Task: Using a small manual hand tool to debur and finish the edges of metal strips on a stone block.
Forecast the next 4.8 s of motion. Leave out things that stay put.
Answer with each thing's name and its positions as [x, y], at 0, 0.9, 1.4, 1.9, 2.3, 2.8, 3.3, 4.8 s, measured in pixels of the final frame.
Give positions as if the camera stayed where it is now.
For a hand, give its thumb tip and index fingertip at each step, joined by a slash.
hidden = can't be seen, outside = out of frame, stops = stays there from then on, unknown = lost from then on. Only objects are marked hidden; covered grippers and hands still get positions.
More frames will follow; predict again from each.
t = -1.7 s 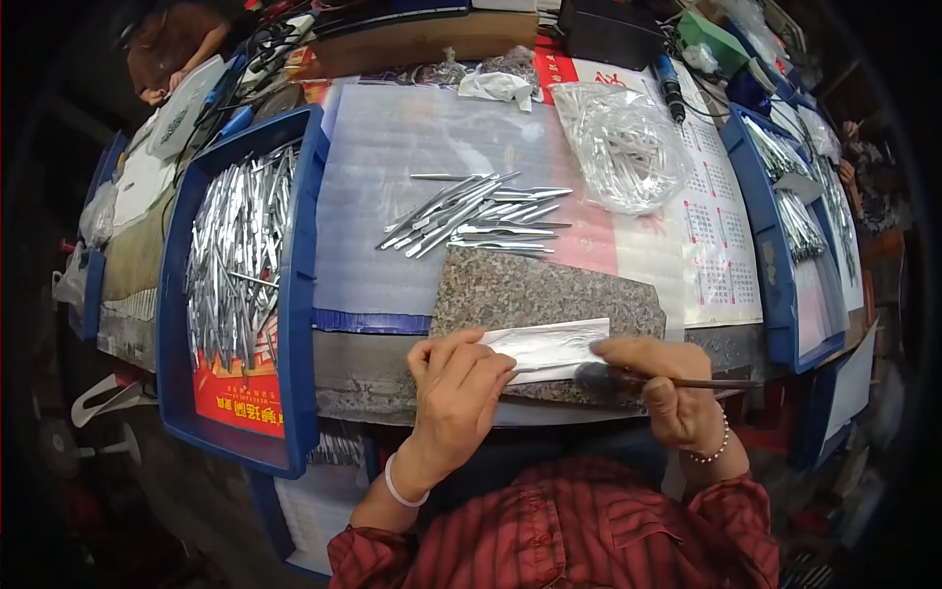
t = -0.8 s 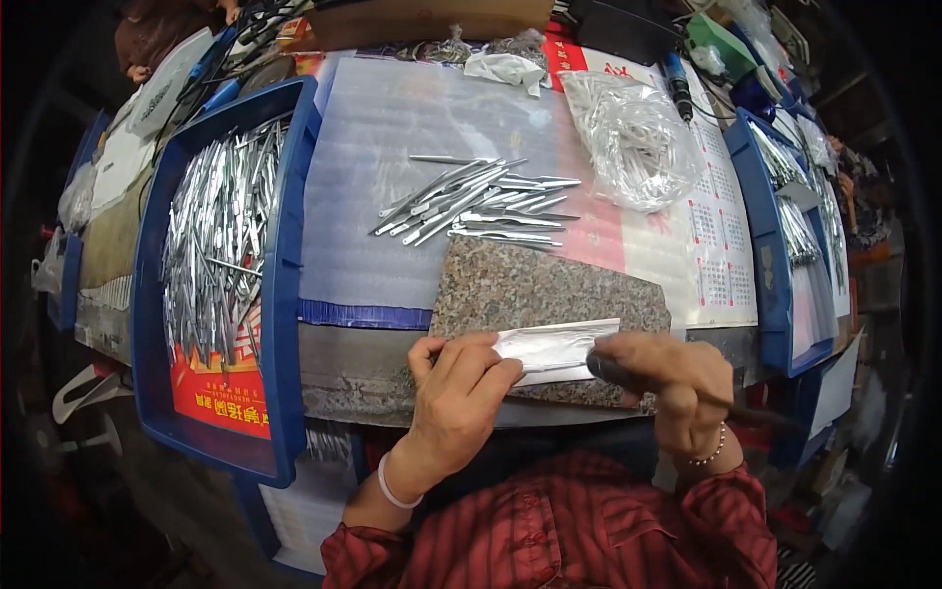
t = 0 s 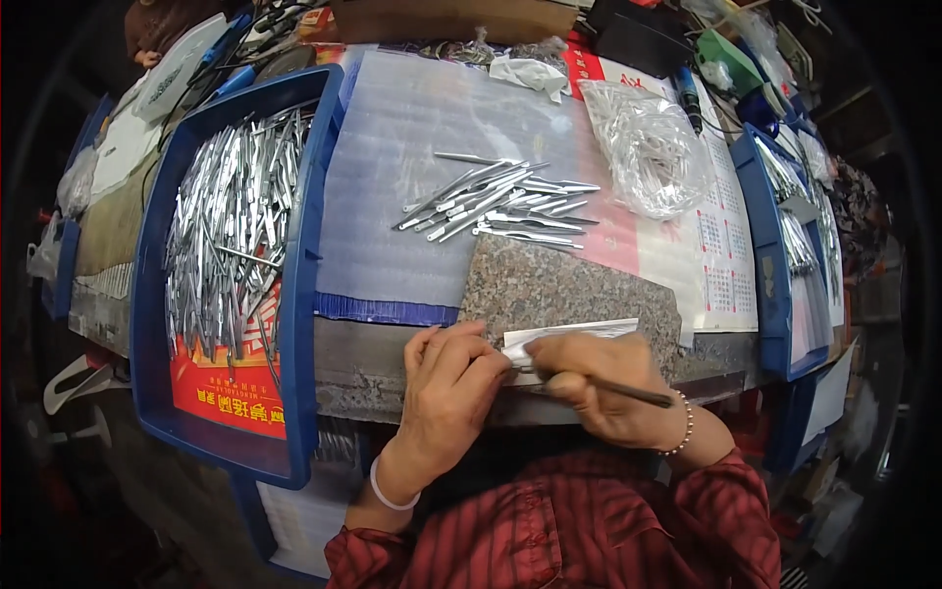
dark hand tool with thin shaft: [596, 383] [565, 424] [672, 376] [660, 407] [650, 420] [648, 420] [631, 414] [553, 453]
slim silver metal strip: hidden hidden [543, 363] [566, 448] [557, 461] [558, 457] [534, 457] hidden
left hand: [498, 373]/[503, 361] [490, 375]/[500, 361] [484, 366]/[490, 360] [506, 458]/[506, 457] [510, 471]/[510, 465] [502, 468]/[500, 464] [476, 465]/[476, 463] [279, 467]/[274, 467]
right hand: [540, 392]/[547, 366] [511, 419]/[520, 385] [638, 377]/[627, 364] [623, 430]/[605, 422] [604, 451]/[595, 444] [605, 439]/[586, 441] [585, 432]/[573, 434] [518, 472]/[517, 462]

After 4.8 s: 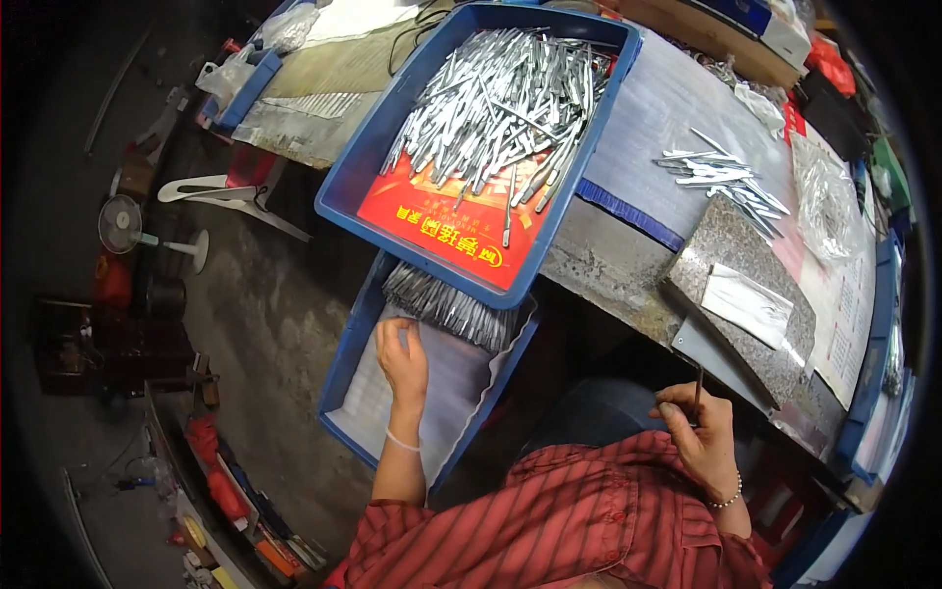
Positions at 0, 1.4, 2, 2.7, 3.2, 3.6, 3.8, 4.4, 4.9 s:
dark hand tool with thin shaft: [698, 401] [759, 378] [785, 414] [775, 419] [813, 403] [767, 425] [763, 420] [808, 421] [849, 275]
slim silver metal strip: hidden hidden hidden hidden hidden hidden hidden [753, 400] [721, 377]
left hand: [414, 327]/[408, 325] [677, 358]/[697, 307] [870, 418]/[864, 427] unknown
right hand: [663, 407]/[664, 399] [749, 378]/[758, 363] [764, 407]/[760, 396] [754, 413]/[748, 405] [783, 392]/[782, 378] [748, 425]/[742, 411] [746, 421]/[739, 407] [771, 419]/[773, 407] [829, 273]/[828, 272]

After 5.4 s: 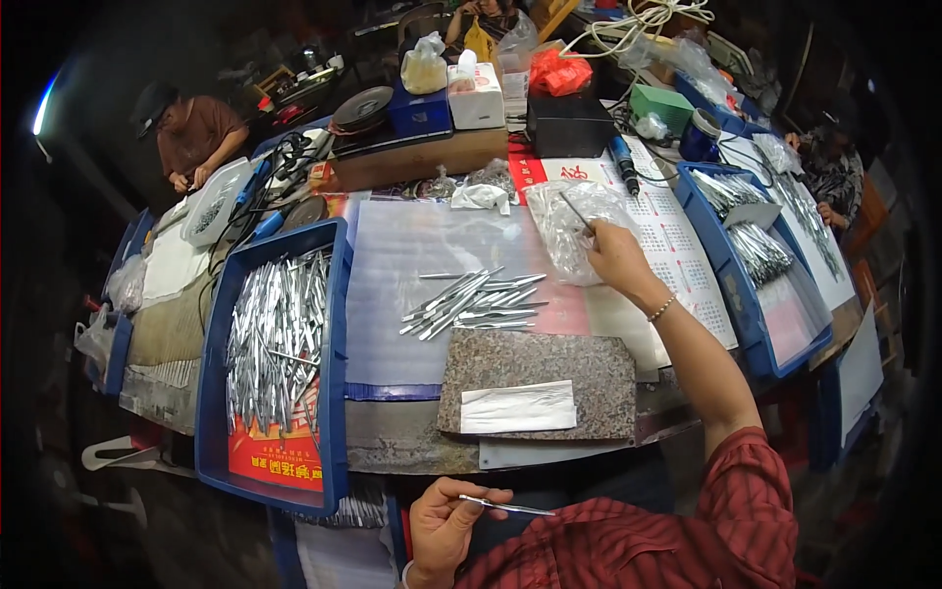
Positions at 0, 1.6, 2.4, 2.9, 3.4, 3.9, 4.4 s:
dark hand tool with thin shaft: [586, 222] [584, 530] [633, 428] [590, 415] [559, 454] [510, 433] [567, 412]
slim silver metal strip: [508, 507] [529, 489] [514, 418] [518, 425] [502, 425] [498, 424] [494, 423]
left hand: [474, 500]/[478, 490] [509, 480]/[517, 471] [487, 425]/[491, 417] [491, 434]/[495, 422] [487, 433]/[491, 420] [464, 428]/[467, 417] [468, 427]/[468, 419]
right hand: [595, 245]/[591, 234] [560, 510]/[546, 497] [608, 432]/[584, 411] [545, 424]/[553, 413] [511, 452]/[522, 432] [464, 438]/[488, 424] [512, 421]/[516, 405]

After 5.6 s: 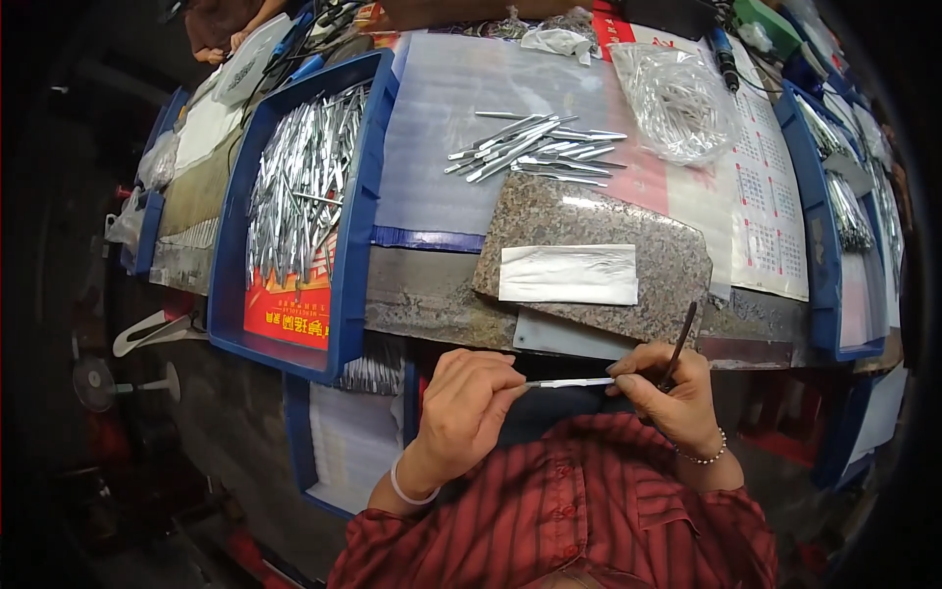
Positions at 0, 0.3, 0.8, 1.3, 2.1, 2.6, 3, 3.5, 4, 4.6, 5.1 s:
dark hand tool with thin shaft: [673, 362] [669, 368] [631, 378] [589, 383] [570, 400] [615, 394] [604, 401] [587, 404] [666, 291] [669, 328] [664, 377]
slim silver metal strip: [567, 383] [565, 387] [532, 395] [501, 401] hidden hidden hidden hidden hidden hidden hidden
left hand: [519, 389]/[514, 380] [516, 388]/[514, 384] [488, 397]/[483, 390] [466, 406]/[459, 398] [370, 382]/[368, 381] [379, 389]/[374, 382] [389, 376]/[387, 365] [381, 376]/[380, 363] [514, 406]/[512, 373] [538, 318]/[539, 273] [490, 131]/[480, 124]
right hand: [620, 381]/[614, 372] [617, 387]/[610, 377] [579, 396]/[576, 386] [546, 401]/[543, 394] [544, 414]/[539, 405] [580, 395]/[573, 386] [577, 403]/[572, 393] [570, 410]/[562, 397] [652, 299]/[646, 277] [654, 336]/[655, 312] [647, 386]/[646, 366]

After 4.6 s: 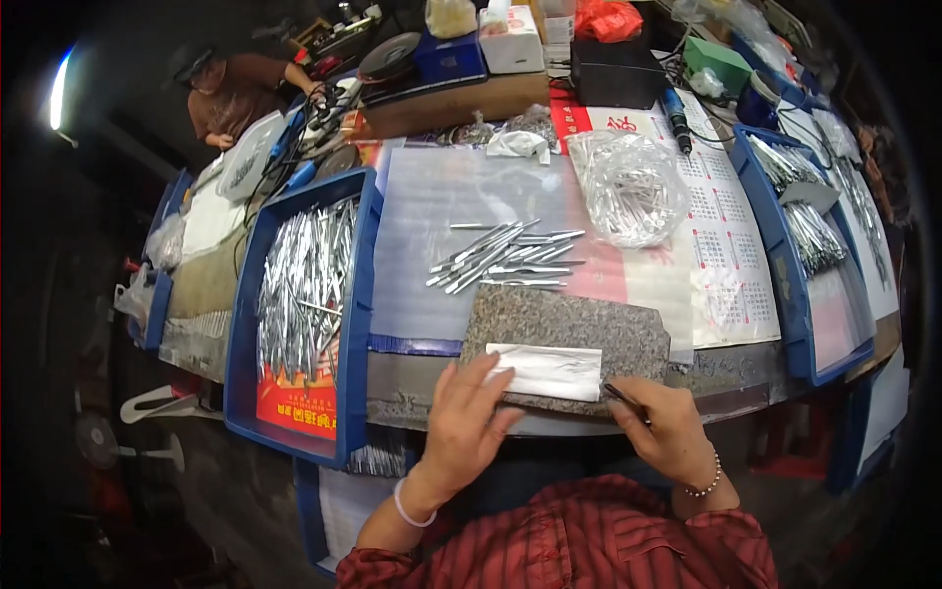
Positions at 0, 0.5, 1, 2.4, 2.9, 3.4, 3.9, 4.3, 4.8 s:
dark hand tool with thin shaft: [627, 402] [632, 442] [667, 402] [604, 461] [631, 291] [629, 178] [636, 171] [671, 452] [622, 499]
slim silver metal strip: [478, 225] hidden hidden [585, 452] [558, 455] [522, 460] [538, 467] [559, 463] [563, 460]
small thin shiny insert strip: hidden hidden hidden hidden hidden hidden hidden [605, 441] [564, 460]
left hand: [512, 406]/[509, 370] [468, 235]/[458, 230] [538, 352]/[532, 346] [578, 461]/[598, 437] [554, 462]/[570, 452] [502, 447]/[516, 442] [514, 452]/[527, 443] [532, 442]/[550, 439] [534, 444]/[555, 436]
right hand: [614, 410]/[612, 390] [616, 452]/[613, 435] [624, 429]/[615, 401] [587, 483]/[578, 489] [577, 482]/[578, 479] [650, 199]/[651, 197] [656, 201]/[659, 197] [632, 453]/[624, 431] [595, 484]/[584, 463]

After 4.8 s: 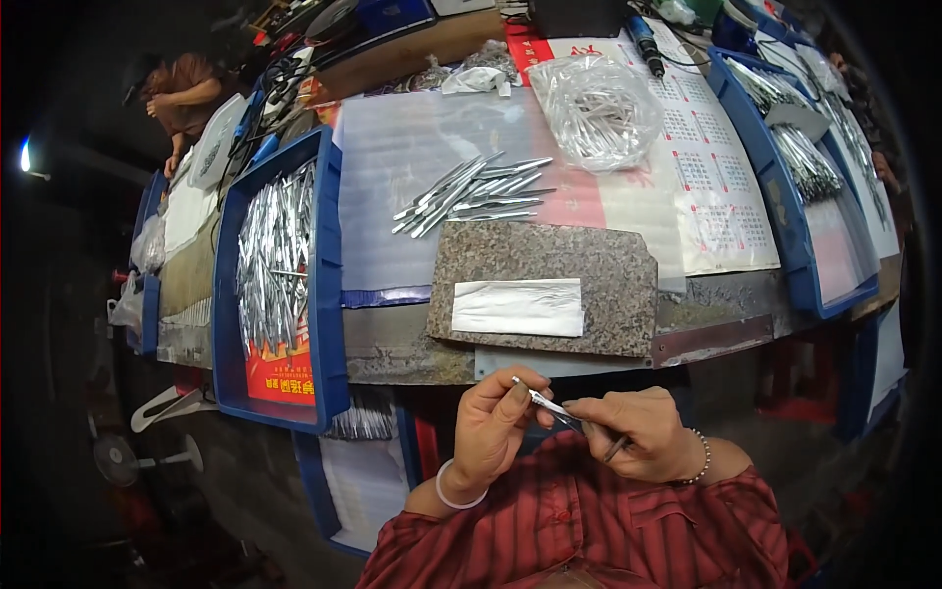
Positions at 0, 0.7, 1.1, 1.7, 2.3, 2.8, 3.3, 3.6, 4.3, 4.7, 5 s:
dark hand tool with thin shaft: [618, 446] [576, 453] [571, 472] [578, 484] [711, 483] [634, 455] [649, 336] [641, 373] [622, 316] [570, 345] [570, 353]
slim silver metal strip: [548, 405] [539, 397] [537, 403] [536, 407] [497, 384] [466, 341] [528, 321] [525, 325] [534, 321] [515, 327] [500, 326]
left hand: [515, 388]/[538, 378] [512, 384]/[531, 377] [513, 389]/[531, 384] [514, 392]/[530, 387] [466, 400]/[483, 389] [434, 367]/[448, 352] [492, 331]/[503, 311] [495, 341]/[507, 313] [498, 338]/[507, 310] [491, 339]/[499, 316] [477, 335]/[474, 319]
right hand: [588, 430]/[571, 406] [577, 433]/[555, 400] [564, 427]/[551, 410] [563, 429]/[561, 420] [726, 538]/[727, 546] [616, 480]/[595, 475] [660, 331]/[602, 327] [587, 371]/[587, 332] [581, 306]/[575, 292] [515, 343]/[521, 323] [498, 343]/[507, 320]

